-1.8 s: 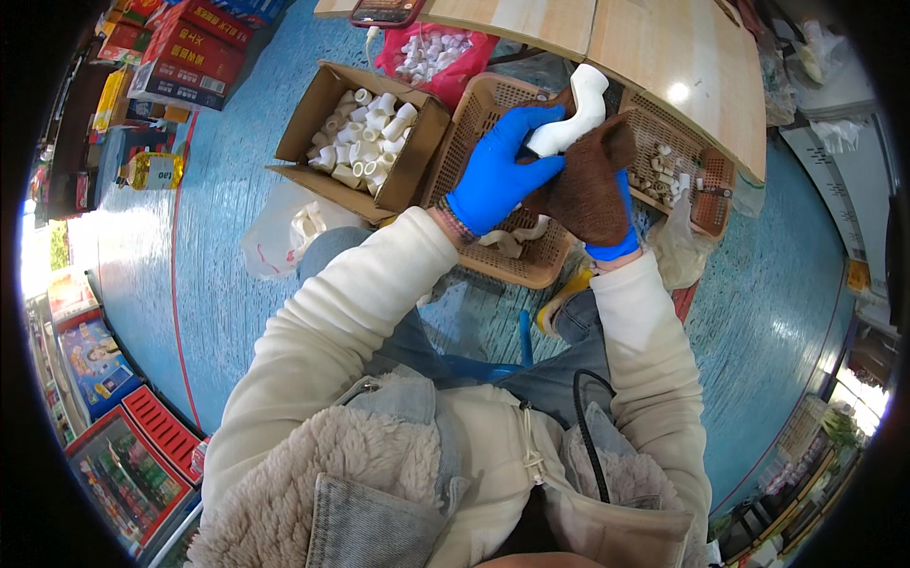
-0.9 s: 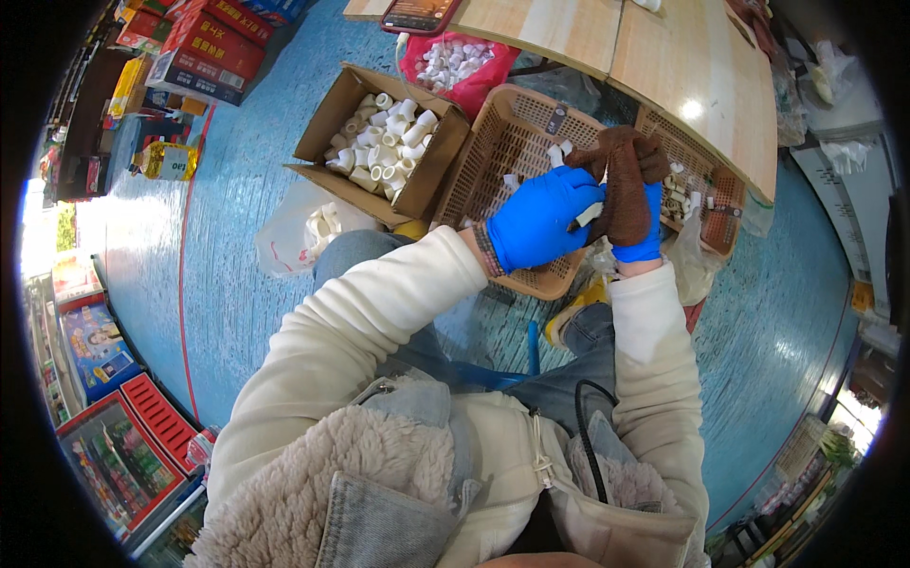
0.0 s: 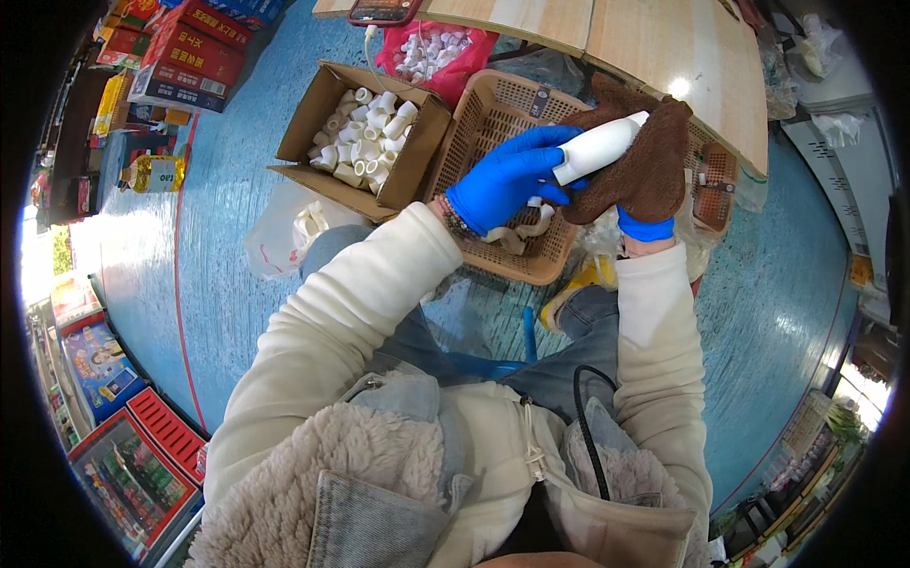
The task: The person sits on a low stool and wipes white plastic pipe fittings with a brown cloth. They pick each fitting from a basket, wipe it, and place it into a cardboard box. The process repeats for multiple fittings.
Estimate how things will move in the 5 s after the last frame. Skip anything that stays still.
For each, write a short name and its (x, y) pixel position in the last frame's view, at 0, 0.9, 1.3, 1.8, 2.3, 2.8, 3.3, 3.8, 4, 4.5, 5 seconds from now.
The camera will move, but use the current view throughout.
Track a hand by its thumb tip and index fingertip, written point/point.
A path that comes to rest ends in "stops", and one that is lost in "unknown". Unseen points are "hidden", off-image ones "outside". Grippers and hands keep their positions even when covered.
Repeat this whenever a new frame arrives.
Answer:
white curved pipe fitting: (599, 146) (577, 152) (592, 152) (586, 121) (585, 140) (583, 132) (587, 132) (568, 97) (548, 93) (569, 135) (563, 159)
brown cloth: (643, 163) (607, 162) (610, 162) (638, 161) (624, 156) (596, 148) (615, 151) (563, 176) (614, 145) (614, 153) (599, 178)
left hand: (557, 156)/(576, 134) (582, 186)/(575, 138) (584, 189)/(585, 136) (536, 137)/(564, 150) (545, 149)/(576, 173) (532, 141)/(553, 168) (547, 152)/(561, 169) (523, 129)/(542, 126) (500, 113)/(539, 136) (532, 151)/(545, 143) (552, 188)/(554, 141)
right hand: (617, 142)/(635, 115) (575, 155)/(580, 126) (637, 138)/(612, 116) (598, 130)/(617, 97) (575, 155)/(604, 108) (561, 162)/(550, 145) (609, 133)/(597, 116) (579, 141)/(572, 126) (647, 138)/(626, 121) (629, 156)/(627, 133) (618, 130)/(605, 121)

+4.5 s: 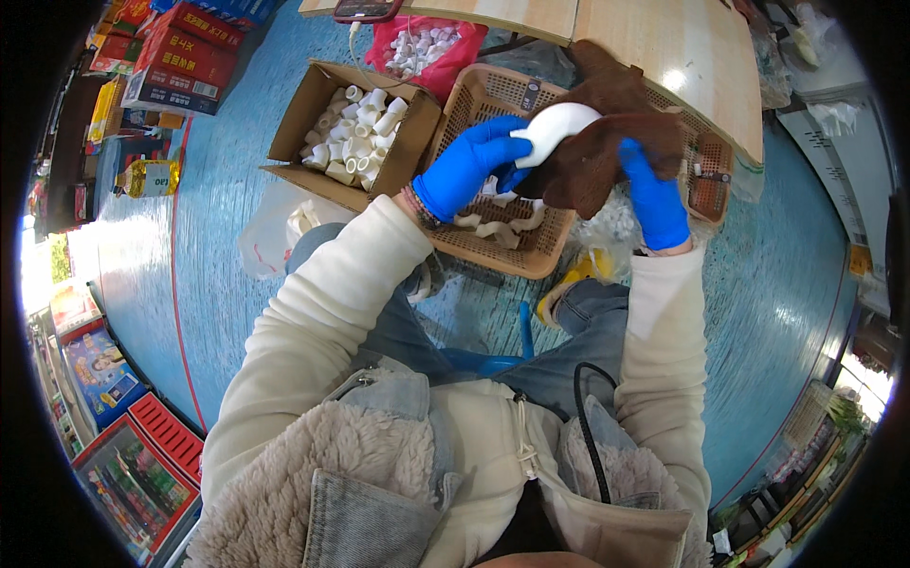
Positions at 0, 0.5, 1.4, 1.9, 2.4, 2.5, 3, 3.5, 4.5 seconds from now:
white curved pipe fitting: (557, 125) (552, 150) (538, 109) (531, 122) (617, 112) (610, 106) (549, 105) (503, 93) (538, 164)
brown cloth: (604, 142) (590, 169) (570, 158) (578, 154) (586, 161) (585, 159) (613, 130) (603, 132) (564, 189)
left hand: (520, 142)/(533, 134) (541, 179)/(543, 132) (504, 120)/(518, 114) (507, 145)/(517, 96) (547, 173)/(549, 138) (545, 174)/(540, 156) (542, 134)/(555, 121) (503, 108)/(506, 91) (540, 185)/(537, 153)
right hand: (620, 145)/(618, 122) (608, 119)/(595, 111) (601, 131)/(604, 117) (581, 144)/(583, 124) (562, 153)/(578, 120) (561, 148)/(580, 114) (595, 128)/(601, 112) (658, 120)/(648, 104) (579, 135)/(567, 127)

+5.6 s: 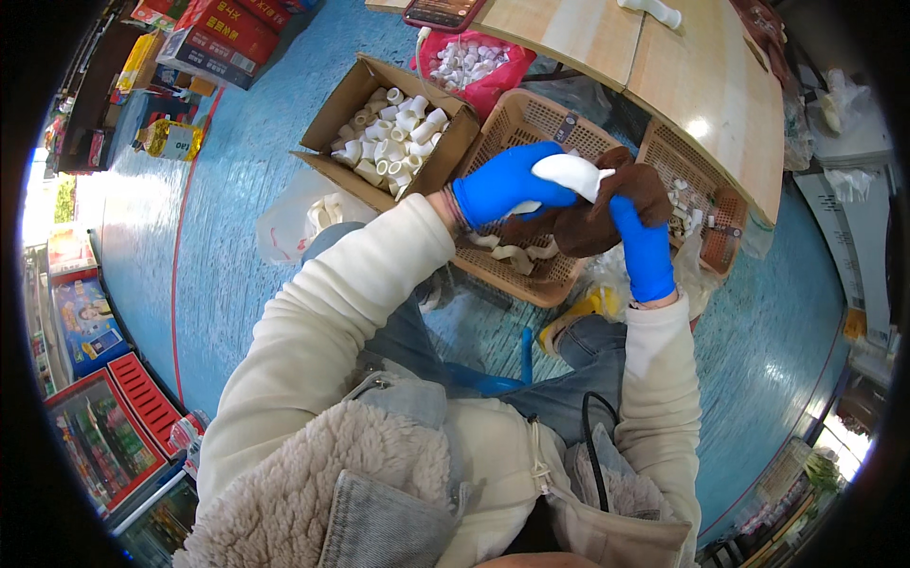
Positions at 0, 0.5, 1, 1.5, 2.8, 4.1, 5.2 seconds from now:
white curved pipe fitting: (569, 173) (596, 165) (567, 173) (570, 122) (584, 116) (659, 162) (591, 147)
brown cloth: (611, 206) (613, 214) (631, 196) (666, 192) (608, 201) (612, 203) (655, 175)
left hand: (570, 194)/(577, 170) (576, 197)/(586, 115) (549, 146)/(563, 150) (554, 146)/(550, 101) (569, 146)/(539, 57) (578, 186)/(587, 165) (566, 157)/(577, 166)
right hand: (610, 201)/(613, 179) (644, 172)/(633, 157) (607, 201)/(613, 176) (694, 186)/(698, 169) (705, 167)/(675, 138) (679, 170)/(657, 148) (686, 183)/(670, 158)

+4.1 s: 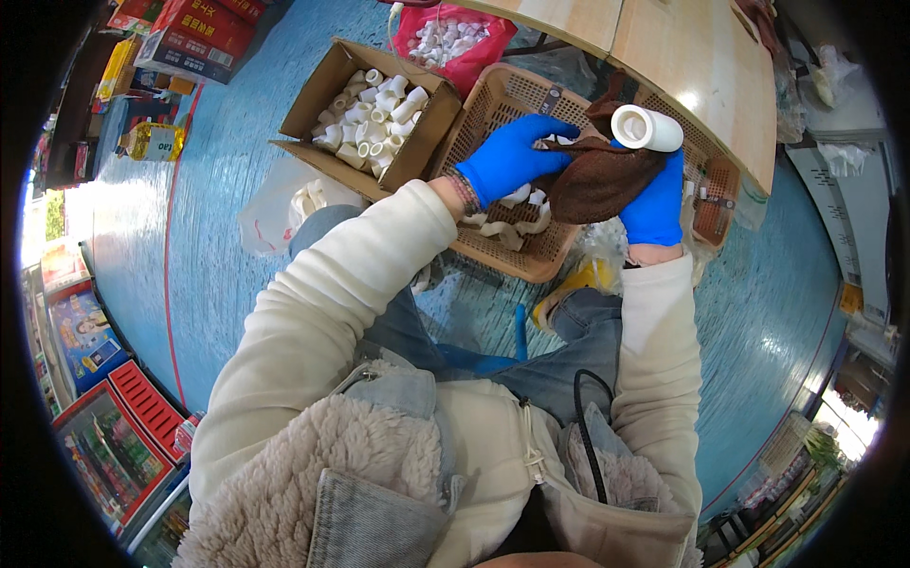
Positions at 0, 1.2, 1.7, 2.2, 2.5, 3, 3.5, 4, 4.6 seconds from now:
white curved pipe fitting: (647, 129) (575, 116) (586, 143) (569, 110) (605, 100) (328, 98) hidden hidden hidden
brown cloth: (600, 173) (643, 143) (603, 187) (640, 137) (552, 127) (623, 134) (607, 156) (695, 190) (689, 243)
left hand: (563, 156)/(572, 134) (549, 126)/(561, 136) (539, 134)/(559, 154) (536, 116)/(571, 144) (522, 109)/(533, 132) (293, 102)/(326, 112) (295, 202)/(279, 186) (506, 153)/(495, 138) (497, 213)/(499, 197)
right hand: (668, 137)/(644, 115) (676, 150)/(658, 125) (659, 132)/(652, 125) (637, 138)/(648, 120) (547, 169)/(549, 140) (638, 134)/(638, 123) (648, 129)/(647, 113) (727, 183)/(732, 166) (746, 268)/(742, 244)

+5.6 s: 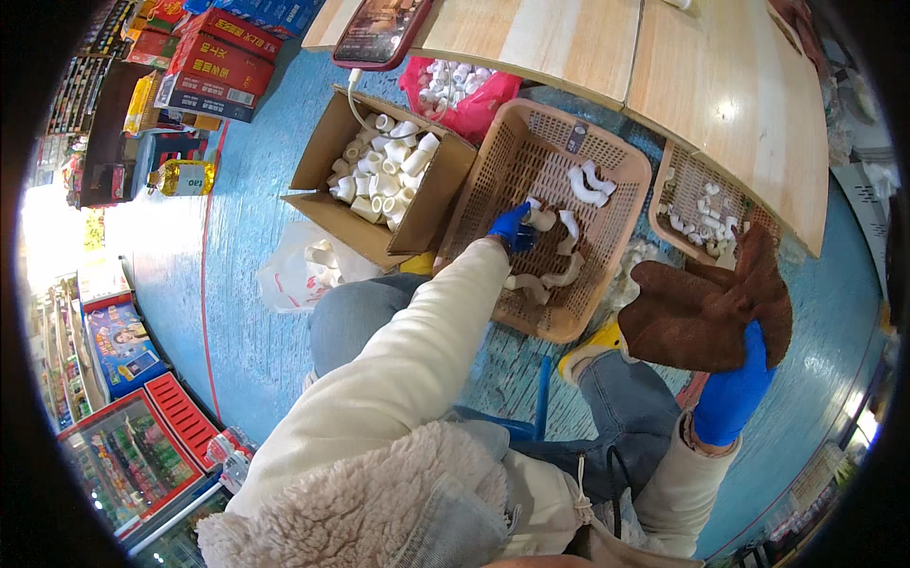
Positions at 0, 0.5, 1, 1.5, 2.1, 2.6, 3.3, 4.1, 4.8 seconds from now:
brown cloth: (708, 305) (710, 302) (713, 273) (694, 268) (685, 261) (680, 239) (660, 256) (627, 249) (684, 254)
white curved pipe fitting: (542, 219) (571, 197) (550, 258) (569, 212) (598, 238) (585, 211) (570, 182) (674, 225) (642, 218)
left hand: (530, 205)/(533, 218) (548, 215)/(547, 196) (505, 263)/(497, 240) (512, 197)/(525, 176) (547, 239)/(561, 190) (527, 199)/(539, 174) (520, 204)/(527, 174) (553, 203)/(564, 176) (554, 189)/(577, 211)
right hand: (755, 329)/(757, 304) (753, 316)/(757, 290) (758, 263)/(756, 227) (740, 249)/(744, 220) (726, 250)/(731, 217) (737, 251)/(732, 214) (610, 249)/(632, 199) (643, 218)/(640, 184) (631, 238)/(659, 200)

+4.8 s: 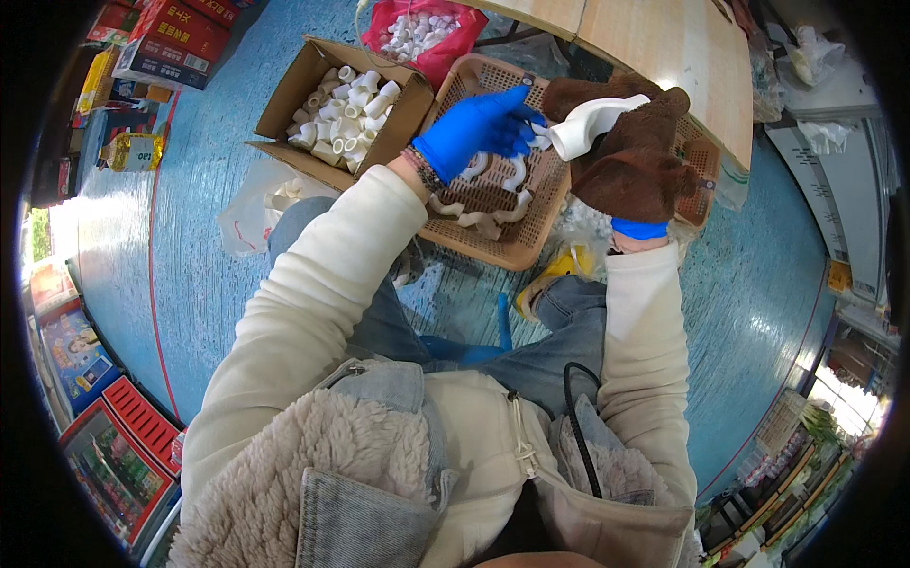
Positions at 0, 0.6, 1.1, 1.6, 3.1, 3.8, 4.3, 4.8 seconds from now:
brown cloth: (628, 156) (609, 146) (578, 161) (623, 154) (586, 168) (540, 161) (620, 167) (607, 169)
white curved pipe fitting: (591, 122) (557, 121) (559, 108) (561, 93) (545, 91) (551, 120) (554, 142) (551, 139)
left hand: (519, 96)/(536, 121) (551, 156)/(550, 113) (538, 185)/(550, 140) (533, 127)/(528, 96) (541, 116)/(553, 105) (533, 131)/(562, 116) (525, 113)/(555, 131) (552, 172)/(534, 133)
right hand: (582, 146)/(604, 113) (553, 152)/(563, 114) (534, 169)/(544, 129) (577, 123)/(597, 96) (551, 163)/(556, 131) (516, 196)/(517, 154) (564, 164)/(597, 112) (561, 169)/(572, 128)

